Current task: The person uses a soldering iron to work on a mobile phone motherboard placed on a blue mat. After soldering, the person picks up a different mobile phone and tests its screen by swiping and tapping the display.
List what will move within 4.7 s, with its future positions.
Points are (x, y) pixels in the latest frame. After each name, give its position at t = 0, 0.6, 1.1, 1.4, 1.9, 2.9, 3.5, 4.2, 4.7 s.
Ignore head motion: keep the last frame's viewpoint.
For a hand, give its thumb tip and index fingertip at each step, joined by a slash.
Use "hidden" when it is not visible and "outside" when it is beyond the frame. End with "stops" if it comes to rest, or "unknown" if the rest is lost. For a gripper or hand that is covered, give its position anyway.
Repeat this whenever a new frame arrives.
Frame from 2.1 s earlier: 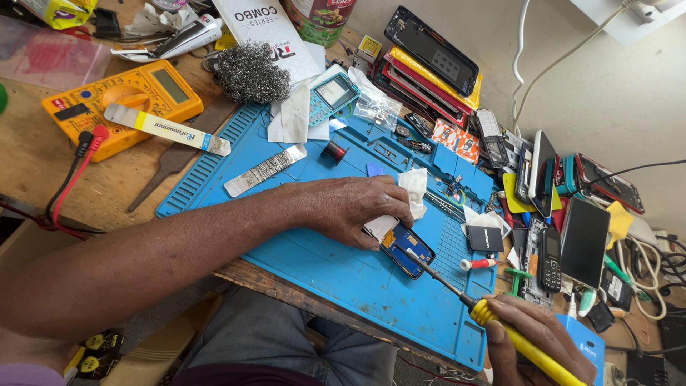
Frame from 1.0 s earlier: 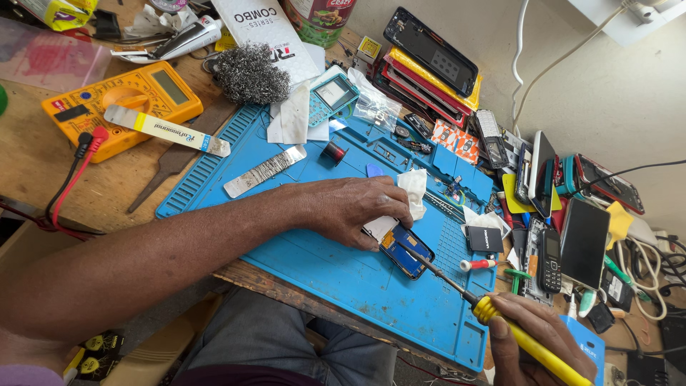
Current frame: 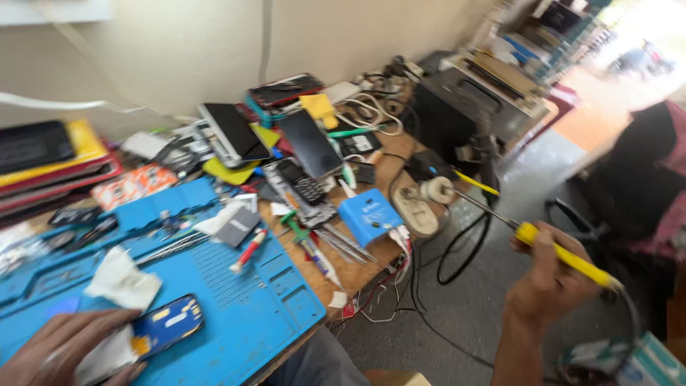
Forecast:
yellow-handled soldering iron: (539, 239) (611, 234) (606, 213) (529, 208) hidden hidden hidden hidden hidden
opened keypad phone with blue circuit board: (141, 341) (172, 278) (186, 275) (191, 274) (191, 282) (158, 318) (171, 301) (176, 305) (212, 288)
crumpled white tissue: (123, 281) (123, 281) (123, 281) (123, 281) (123, 281) (169, 307) (170, 308) (264, 302) (264, 302)
left hand: (137, 368)/(131, 313) (165, 301)/(175, 248) (170, 303)/(182, 253) (178, 303)/(187, 252) (177, 320)/(179, 263) (150, 357)/(133, 303) (164, 334)/(149, 289) (135, 350)/(123, 297) (231, 305)/(222, 253)
right hand: (548, 233)/(543, 227) (605, 222)/(602, 220) (610, 204)/(608, 202) (519, 208)/(522, 209) unknown

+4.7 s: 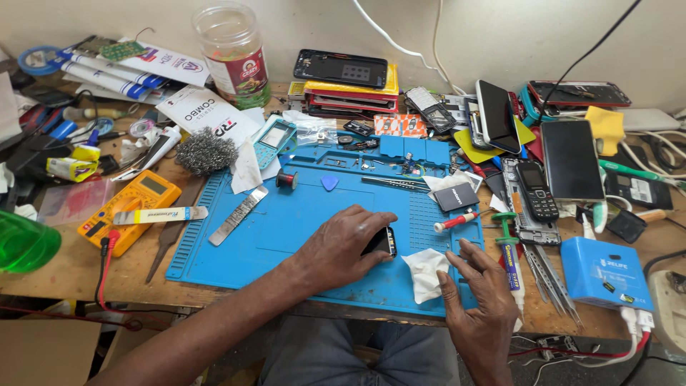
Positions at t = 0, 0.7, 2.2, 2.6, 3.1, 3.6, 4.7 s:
opened keypad phone with blue circuit board: (377, 242) (355, 154) (368, 169) (360, 163) (390, 151) (387, 155) (377, 155)
black phone battery: (456, 197) (450, 195) (369, 187) (359, 182) hidden hidden hidden
left hand: (387, 263)/(394, 218) (346, 134)/(366, 133) (350, 149)/(375, 144) (342, 146)/(367, 149) (376, 168)/(369, 146) (380, 176)/(378, 166) (374, 170)/(374, 163)
right hand: (441, 277)/(449, 254) (440, 210)/(462, 178) (376, 178)/(370, 159) (350, 205)/(355, 170) (395, 180)/(395, 162) (396, 178)/(393, 167) (386, 175)/(381, 171)

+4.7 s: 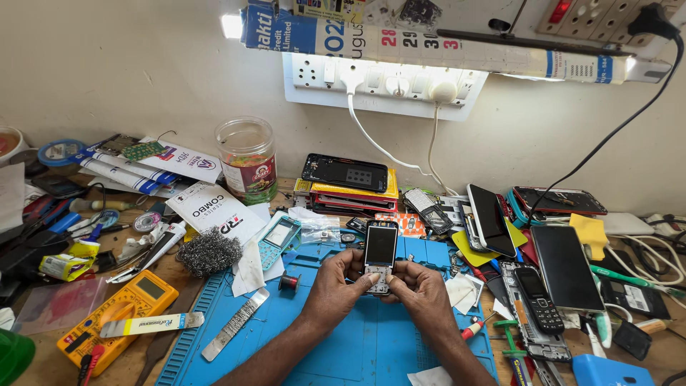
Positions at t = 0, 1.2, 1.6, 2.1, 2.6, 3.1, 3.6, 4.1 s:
opened keypad phone with blue circuit board: (379, 257) (379, 256) (380, 259) (380, 264) (384, 258) (382, 252) (397, 270) (407, 283)
left hand: (378, 276)/(377, 267) (376, 276)/(376, 264) (377, 277)/(376, 263) (377, 277)/(375, 263) (378, 277)/(378, 259) (376, 277)/(379, 261) (387, 290)/(392, 277) (392, 304)/(396, 293)
right hand: (388, 278)/(382, 271) (389, 280)/(386, 260) (385, 281)/(384, 261) (388, 283)/(386, 271) (391, 279)/(389, 264) (392, 276)/(388, 260) (401, 276)/(422, 234) (402, 273)/(413, 247)

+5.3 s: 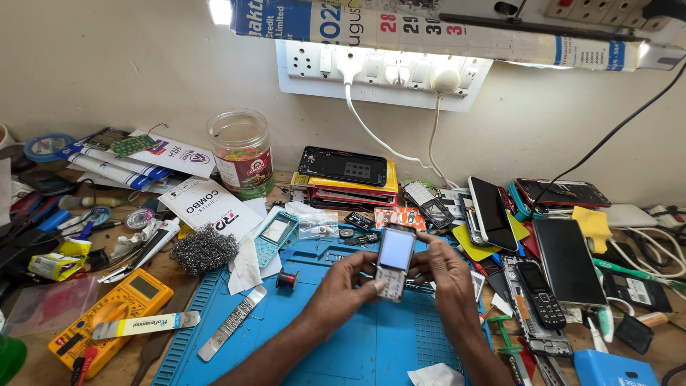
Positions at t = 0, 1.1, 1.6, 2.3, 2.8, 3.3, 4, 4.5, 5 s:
opened keypad phone with blue circuit board: (394, 263) (362, 259) (367, 267) (378, 280) (377, 274) (369, 278) (226, 212) stops
black phone battery: hidden hidden (364, 282) (373, 295) (374, 287) (363, 292) hidden hidden hidden
left hand: (385, 284)/(387, 264) (358, 248)/(372, 237) (351, 249)/(378, 260) (364, 255)/(388, 270) (362, 250)/(392, 263) (355, 249)/(380, 260) (241, 226)/(234, 196) (404, 287)/(412, 248) (394, 287)/(404, 244)
right hand: (430, 249)/(413, 239) (368, 297)/(373, 261) (380, 285)/(381, 256) (393, 289)/(387, 267) (396, 284)/(393, 269) (379, 290)/(372, 277) (410, 250)/(420, 226) (607, 198)/(616, 189) (524, 255)/(567, 228)

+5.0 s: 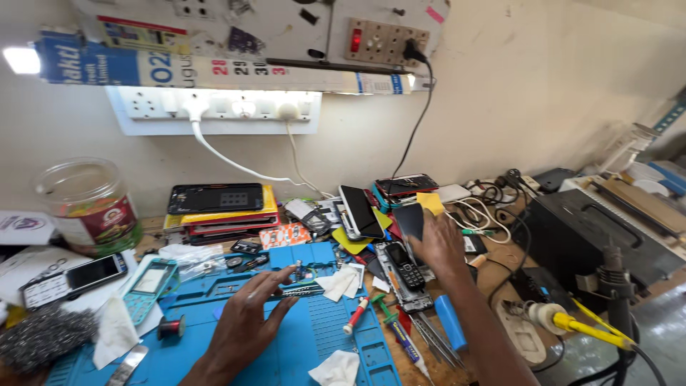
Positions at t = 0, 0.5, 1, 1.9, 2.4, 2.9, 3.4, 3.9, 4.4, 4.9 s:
white-edged smartphone: (360, 211) (356, 204) (247, 269) (198, 294) (214, 295) (206, 295) (207, 298) stops
left hand: (294, 304)/(295, 261) (292, 304)/(292, 267) (227, 276)/(268, 253) (162, 275)/(244, 257) (184, 267)/(253, 255) (177, 268)/(245, 256) (180, 269)/(246, 253) (180, 267)/(246, 255) (177, 268)/(242, 250) (190, 267)/(254, 254)
right hand: (402, 242)/(426, 212) (364, 218)/(382, 210) (295, 302)/(310, 248) (284, 278)/(291, 245) (268, 310)/(277, 244) (268, 308)/(274, 250) (258, 327)/(267, 262) (287, 272)/(278, 250) (274, 291)/(282, 245) (254, 330)/(278, 246)

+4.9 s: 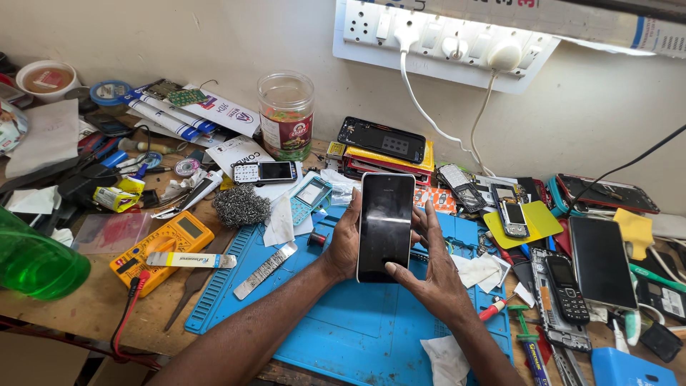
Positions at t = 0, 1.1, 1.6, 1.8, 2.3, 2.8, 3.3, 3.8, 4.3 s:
white-edged smartphone: (385, 226) (387, 230) (385, 229) (385, 229) (393, 233) stops
left hand: (352, 190)/(408, 201) (354, 193)/(412, 205) (352, 191)/(407, 200) (354, 191)/(407, 201) (367, 195)/(415, 203) stops
right hand: (386, 269)/(432, 202) (397, 261)/(435, 202) (409, 255)/(443, 199) (417, 251)/(451, 196) (441, 231)/(450, 186) (425, 243)/(437, 200) (420, 240)/(427, 202) (424, 239)/(432, 200) (423, 251)/(418, 234)

